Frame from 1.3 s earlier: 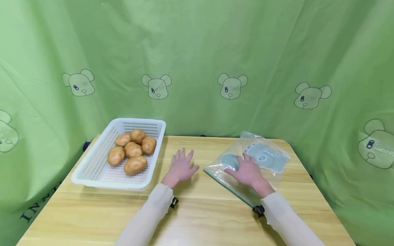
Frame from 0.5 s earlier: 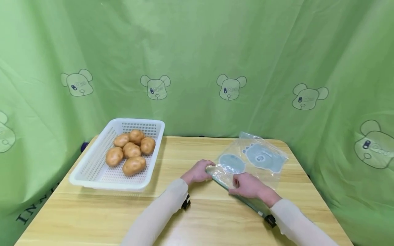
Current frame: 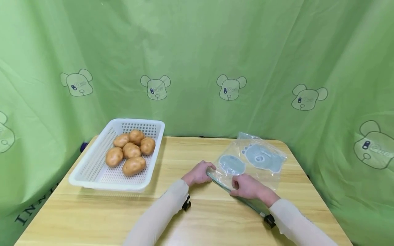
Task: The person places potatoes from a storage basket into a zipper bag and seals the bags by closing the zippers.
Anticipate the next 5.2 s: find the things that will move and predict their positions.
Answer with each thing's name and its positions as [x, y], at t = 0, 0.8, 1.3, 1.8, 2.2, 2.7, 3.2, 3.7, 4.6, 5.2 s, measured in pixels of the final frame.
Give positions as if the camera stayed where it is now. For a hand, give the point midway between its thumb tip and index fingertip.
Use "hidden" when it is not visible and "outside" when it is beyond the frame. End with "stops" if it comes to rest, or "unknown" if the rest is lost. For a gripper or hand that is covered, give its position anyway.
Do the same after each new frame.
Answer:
clear zipper bag with green print: [248, 167] [247, 166] [242, 163] [239, 162] [239, 164] [230, 163] [230, 163] [229, 165] [226, 162] [230, 162]
left hand: [223, 175] [221, 161] [223, 166] [214, 163] [212, 162] [203, 157] [207, 157] [200, 157] [202, 157] [193, 148]
right hand: [241, 190] [240, 181] [237, 173] [238, 166] [239, 162] [240, 155] [240, 147] [244, 145] [239, 144] [237, 148]

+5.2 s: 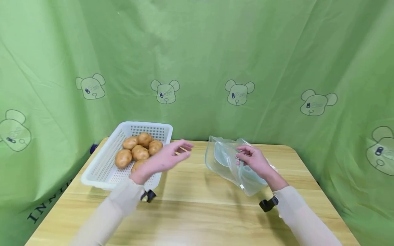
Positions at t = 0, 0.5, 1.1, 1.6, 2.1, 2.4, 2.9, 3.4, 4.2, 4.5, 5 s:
large oblong potato: [141, 168] [141, 168] [141, 168] [141, 168] [143, 169] [142, 169] [143, 167] [148, 153] [174, 144] [187, 148] [211, 153]
left hand: [202, 150] [168, 147] [160, 161] [158, 164] [157, 168] [158, 169] [159, 165] [163, 151] [187, 138] [200, 142] [222, 147]

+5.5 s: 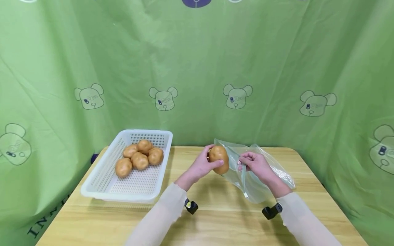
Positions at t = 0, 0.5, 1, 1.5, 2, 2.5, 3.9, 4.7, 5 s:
clear zipper bag with green print: [251, 172] [245, 175] [245, 175] [245, 176] [243, 174] stops
large oblong potato: [218, 159] [217, 159] [224, 162] [219, 160] [237, 179] [257, 185] stops
left hand: [228, 152] [228, 154] [234, 155] [230, 155] [229, 153] [206, 144] [169, 153] stops

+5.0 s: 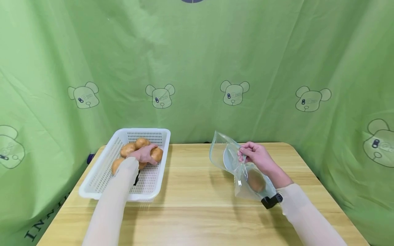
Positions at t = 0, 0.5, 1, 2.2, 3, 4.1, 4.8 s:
brown potato: [156, 155] [155, 157] [154, 149] [187, 144] [214, 157] [221, 164] [245, 174]
left hand: [168, 154] [168, 155] [167, 148] [199, 142] [225, 154] [232, 162] [226, 158]

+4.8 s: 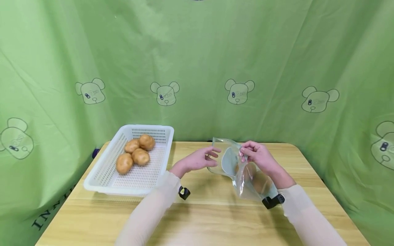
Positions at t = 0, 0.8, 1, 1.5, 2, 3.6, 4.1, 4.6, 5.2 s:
brown potato: [141, 156] [141, 156] [141, 156] [141, 156] [143, 157] [148, 150] [153, 139] [173, 136] [199, 145]
left hand: [228, 157] [173, 143] [169, 148] [160, 153] [157, 155] [162, 150] [167, 138] [186, 134] [212, 143]

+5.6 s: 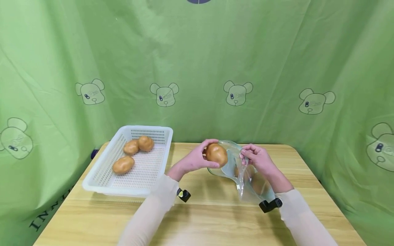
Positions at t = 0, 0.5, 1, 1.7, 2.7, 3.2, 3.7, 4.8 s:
brown potato: [217, 155] [222, 162] [223, 162] [230, 158] [235, 172] stops
left hand: [228, 153] [235, 159] [235, 158] [235, 154] [206, 139] [169, 142] [155, 152] [144, 164]

